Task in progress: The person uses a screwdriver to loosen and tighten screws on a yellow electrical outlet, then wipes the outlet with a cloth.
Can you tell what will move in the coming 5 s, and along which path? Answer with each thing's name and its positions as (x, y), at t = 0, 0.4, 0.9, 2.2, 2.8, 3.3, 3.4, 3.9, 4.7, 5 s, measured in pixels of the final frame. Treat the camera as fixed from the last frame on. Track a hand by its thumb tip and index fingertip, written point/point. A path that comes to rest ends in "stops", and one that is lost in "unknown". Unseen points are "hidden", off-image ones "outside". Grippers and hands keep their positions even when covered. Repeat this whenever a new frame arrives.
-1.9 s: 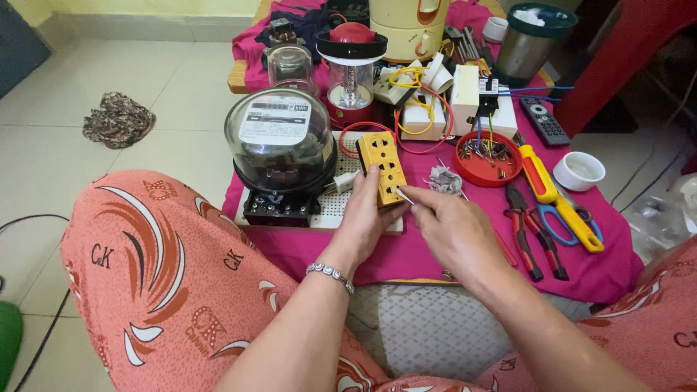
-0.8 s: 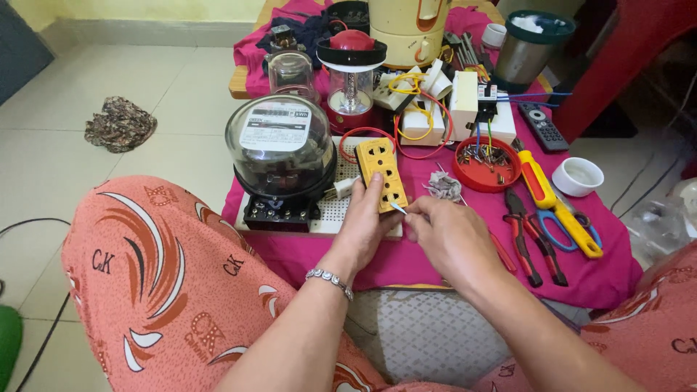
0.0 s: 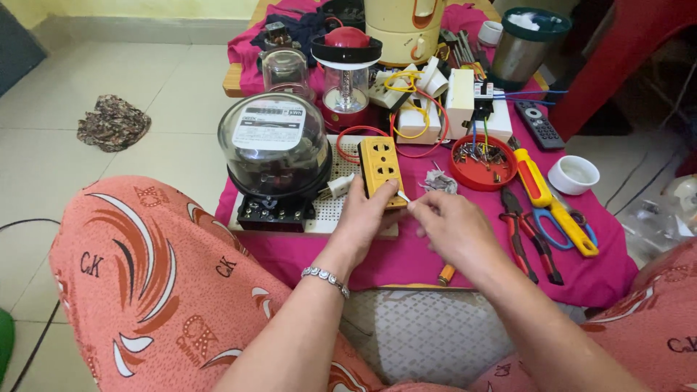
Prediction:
yellow electrical outlet: (381, 171) (384, 173) (384, 176) (384, 180) (392, 189) stops
long screwdriver with blue handle: (457, 246) (465, 242) (449, 239) (451, 252) (466, 261) (466, 262) (466, 263) (466, 257) (468, 249) (468, 252)
left hand: (399, 178)/(383, 180) (397, 188)/(366, 153) (407, 211)/(397, 166) (381, 206)/(376, 158) (409, 220)/(391, 172) (405, 228)/(389, 174) stops
right hand: (416, 213)/(412, 218) (427, 197)/(418, 192) (425, 211)/(416, 188) (433, 242)/(416, 222) (455, 256)/(430, 227) (454, 259)/(432, 232) (456, 262)/(433, 234) (453, 253)/(428, 230) stops

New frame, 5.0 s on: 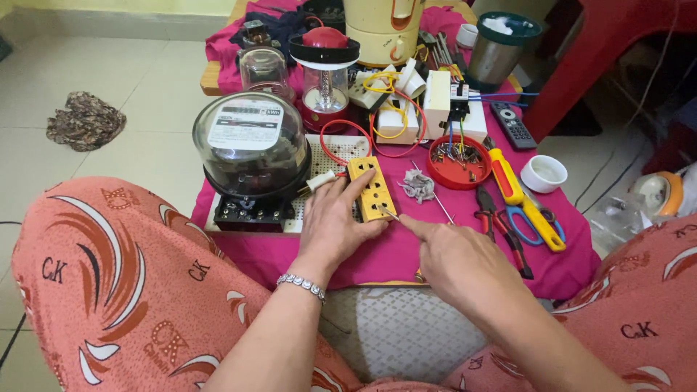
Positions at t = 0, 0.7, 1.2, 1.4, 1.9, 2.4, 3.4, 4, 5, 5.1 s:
long screwdriver with blue handle: (445, 248) (446, 249) (444, 248) (447, 243) (453, 249) (449, 250) (446, 240) (465, 225) (443, 242) (443, 239)
left hand: (385, 227)/(370, 173) (383, 228)/(372, 173) (382, 226)/(371, 174) (388, 226)/(375, 173) (382, 225)/(369, 170) (383, 224)/(371, 171) (386, 224)/(372, 171) (374, 224)/(369, 166) (369, 220)/(359, 182) (369, 220)/(359, 181)
right hand: (433, 250)/(410, 226) (434, 245)/(408, 221) (436, 249)/(408, 224) (432, 239)/(405, 224) (437, 251)/(413, 226) (430, 258)/(414, 227) (430, 242)/(400, 221) (442, 228)/(409, 217) (419, 236)/(389, 223) (418, 232)/(383, 218)

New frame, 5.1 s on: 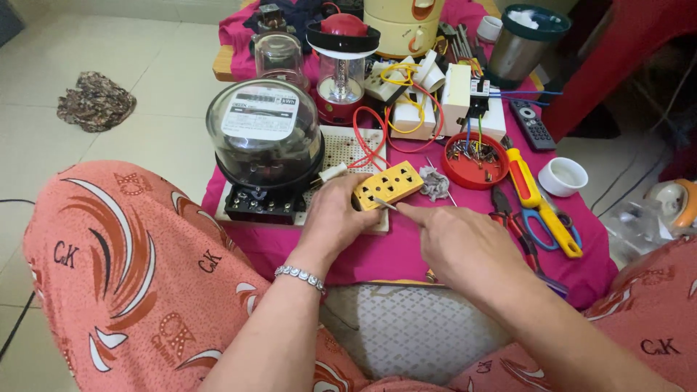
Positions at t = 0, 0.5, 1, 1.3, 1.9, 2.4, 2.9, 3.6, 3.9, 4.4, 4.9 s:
long screwdriver with blue handle: (458, 240) (456, 238) (454, 230) (451, 228) (450, 227) (443, 218) stops
right hand: (434, 232)/(396, 215) (432, 230)/(402, 218) (432, 223)/(403, 213) (429, 221)/(397, 211) (428, 218)/(398, 210) (416, 208)/(388, 201) (421, 210)/(397, 205) (422, 208)/(391, 203) (422, 208)/(394, 201) (423, 212)/(394, 204) (420, 207)/(389, 198)

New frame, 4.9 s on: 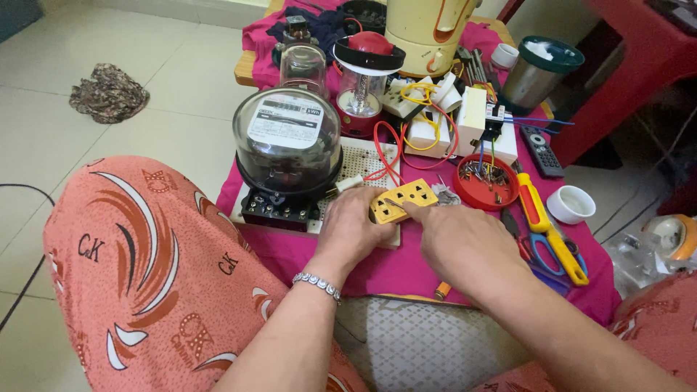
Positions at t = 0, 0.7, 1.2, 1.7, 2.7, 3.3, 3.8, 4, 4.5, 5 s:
long screwdriver with blue handle: (465, 238) (478, 257) (470, 267) (465, 278) (467, 279) (473, 279) (481, 274) (484, 270) (480, 267) (480, 263)
left hand: (390, 230)/(385, 195) (393, 231)/(387, 192) (395, 230)/(387, 183) (384, 222)/(387, 182) (382, 222)/(391, 179) (394, 227)/(383, 186) (390, 223)/(387, 184) stops
right hand: (439, 226)/(406, 215) (456, 244)/(425, 228) (466, 266)/(446, 246) (461, 278)/(448, 257) (470, 288)/(450, 257) (473, 290)/(456, 254) (480, 280)/(461, 248) (484, 275)/(458, 251) (483, 271)/(454, 247) (478, 260)/(454, 240)

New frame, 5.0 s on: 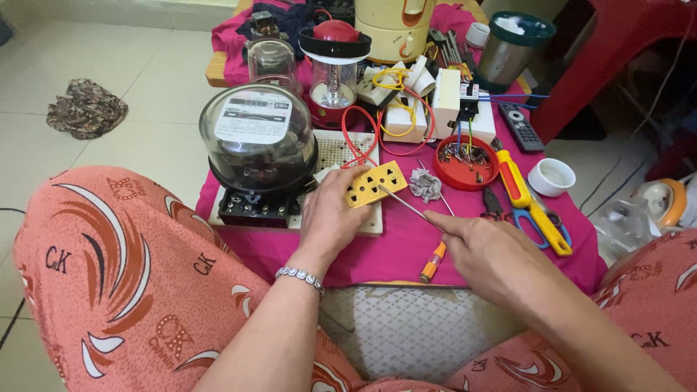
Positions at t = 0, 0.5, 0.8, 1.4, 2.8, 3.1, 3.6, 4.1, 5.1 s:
long screwdriver with blue handle: (456, 240) (456, 232) (456, 234) (451, 232) (431, 258) (432, 256) (450, 258) (441, 261) (437, 259)
left hand: (363, 210)/(366, 169) (363, 210)/(365, 171) (366, 210)/(364, 170) (364, 212)/(363, 172) (363, 182)/(367, 189) (354, 178)/(356, 183) (381, 213)/(354, 162) (368, 213)/(364, 175) (370, 212)/(364, 175)
right hand: (453, 236)/(431, 219) (454, 231)/(427, 210) (452, 231)/(428, 213) (446, 232)/(425, 212) (433, 253)/(414, 242) (435, 253)/(419, 244) (444, 260)/(429, 228) (440, 266)/(416, 238) (433, 255)/(414, 236)

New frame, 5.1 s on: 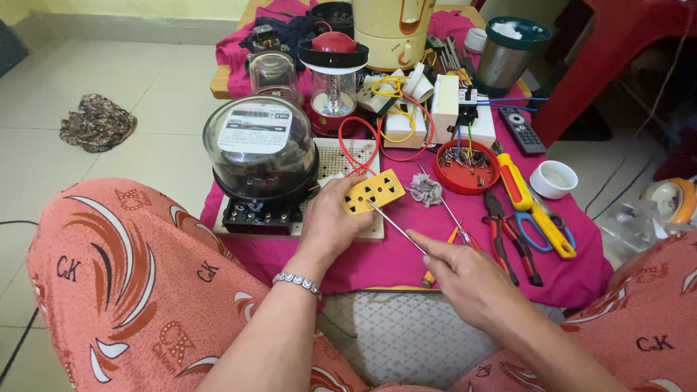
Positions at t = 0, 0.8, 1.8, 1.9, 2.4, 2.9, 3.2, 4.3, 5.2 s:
yellow electrical outlet: (372, 193) (373, 192) (373, 192) (372, 192) (372, 193) (376, 189) (376, 194) (363, 177) (365, 177)
long screwdriver with blue handle: (436, 262) (434, 262) (436, 261) (435, 261) (434, 262) (437, 255) (440, 251) (440, 234) (442, 234)
left hand: (368, 217)/(362, 181) (368, 218)/(362, 181) (368, 217)/(361, 180) (369, 217)/(362, 180) (369, 216)/(361, 179) (385, 209)/(364, 168) (383, 205)/(359, 178) (364, 175)/(345, 155) (356, 173)/(359, 165)
right hand: (431, 259)/(412, 240) (426, 258)/(410, 238) (430, 261)/(412, 234) (431, 260)/(412, 235) (429, 260)/(411, 236) (432, 251)/(421, 229) (436, 258)/(431, 234) (441, 250)/(440, 217) (439, 257)/(439, 230)

